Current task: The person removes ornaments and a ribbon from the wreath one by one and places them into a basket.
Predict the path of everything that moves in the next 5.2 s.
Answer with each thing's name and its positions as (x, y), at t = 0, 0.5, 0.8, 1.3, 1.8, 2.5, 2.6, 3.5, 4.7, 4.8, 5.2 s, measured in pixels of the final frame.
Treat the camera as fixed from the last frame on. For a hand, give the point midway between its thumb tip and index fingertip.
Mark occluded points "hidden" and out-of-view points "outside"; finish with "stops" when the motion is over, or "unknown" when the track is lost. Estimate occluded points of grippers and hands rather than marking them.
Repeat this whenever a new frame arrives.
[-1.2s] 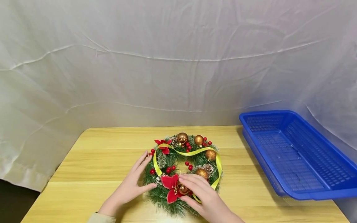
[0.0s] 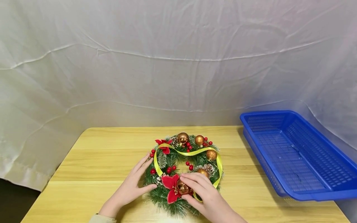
large shiny bronze ball ornament: (184, 186) (191, 181) (206, 174) (239, 166) (261, 164) (289, 164) (291, 165) (298, 170) (293, 183) stops
right hand: (181, 187) (191, 182) (208, 175) (241, 168) (263, 165) (293, 160) (295, 159) (299, 161) (298, 160) (294, 157) (253, 157)

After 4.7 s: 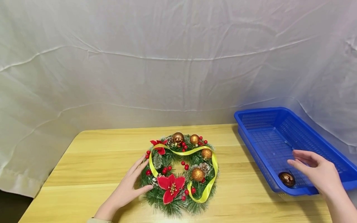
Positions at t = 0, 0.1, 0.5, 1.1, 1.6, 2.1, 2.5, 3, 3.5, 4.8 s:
glittery gold ball ornament: (197, 174) (197, 174) (197, 174) (197, 174) (198, 173) (197, 171) (204, 166) (224, 158) (246, 154) (273, 149)
right hand: (291, 156) (287, 153) (247, 155) (201, 172) (196, 173) (196, 172) (204, 167) (225, 158) (247, 155) (274, 149)

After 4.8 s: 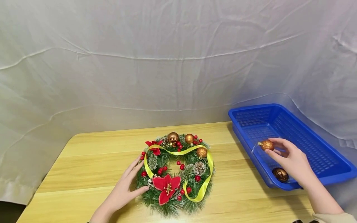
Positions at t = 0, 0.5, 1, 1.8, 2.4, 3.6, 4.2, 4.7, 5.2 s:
glittery gold ball ornament: (267, 146) (266, 149) (265, 153) hidden hidden hidden hidden hidden hidden
right hand: (268, 145) (265, 149) (265, 153) (265, 151) (258, 143) (201, 151) (202, 151) stops

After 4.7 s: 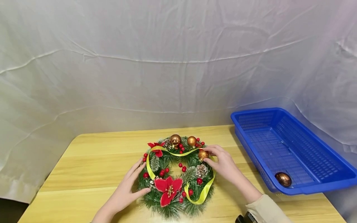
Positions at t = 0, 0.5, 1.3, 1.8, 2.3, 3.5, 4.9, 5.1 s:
glittery gold ball ornament: (203, 155) (204, 153) (214, 145) (240, 139) (260, 143) (282, 151) (268, 159) (268, 159)
right hand: (205, 154) (206, 152) (217, 145) (243, 138) (262, 143) (283, 150) (286, 151) (282, 144)

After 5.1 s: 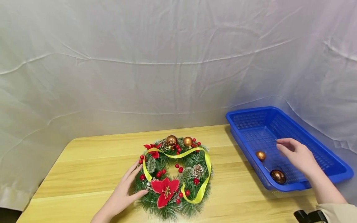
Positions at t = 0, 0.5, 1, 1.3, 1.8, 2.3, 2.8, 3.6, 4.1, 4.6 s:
small satin copper ball ornament: (187, 141) (187, 141) (187, 141) (188, 141) (188, 141) (188, 135) (196, 131) (232, 136) (251, 140) (269, 144)
right hand: (276, 143) (227, 132) (187, 136) (186, 140) (186, 140) (188, 135) (197, 131) (234, 136) (252, 141) (270, 143)

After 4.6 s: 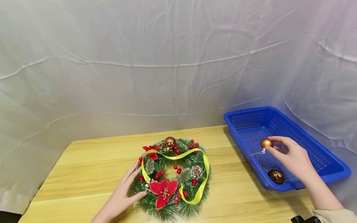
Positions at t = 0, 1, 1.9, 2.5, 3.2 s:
small satin copper ball ornament: (266, 144) (273, 154) (269, 161) stops
right hand: (267, 143) (273, 154) (273, 153) (264, 142) unknown

